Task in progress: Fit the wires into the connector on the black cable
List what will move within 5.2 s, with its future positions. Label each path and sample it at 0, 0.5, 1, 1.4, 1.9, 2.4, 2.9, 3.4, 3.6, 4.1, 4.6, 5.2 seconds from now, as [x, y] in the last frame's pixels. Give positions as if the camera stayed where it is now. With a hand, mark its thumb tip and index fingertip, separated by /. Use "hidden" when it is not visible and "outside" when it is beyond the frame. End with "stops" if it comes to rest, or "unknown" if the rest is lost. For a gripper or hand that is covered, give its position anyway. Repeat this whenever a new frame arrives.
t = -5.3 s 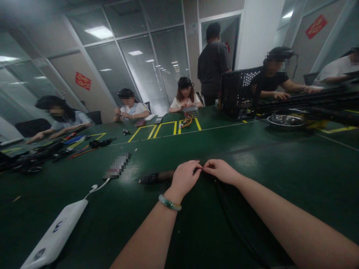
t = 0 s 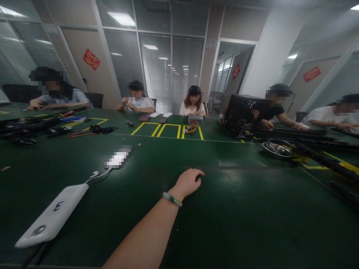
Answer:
black cable with connector: hidden hidden [244, 205] [187, 176] [178, 173] [181, 173] [175, 173] stops
left hand: [201, 179]/[205, 175] [201, 180]/[205, 174] [228, 236]/[239, 196] [206, 189]/[207, 175] [202, 179]/[204, 168] [202, 180]/[205, 175] [201, 179]/[201, 176] stops

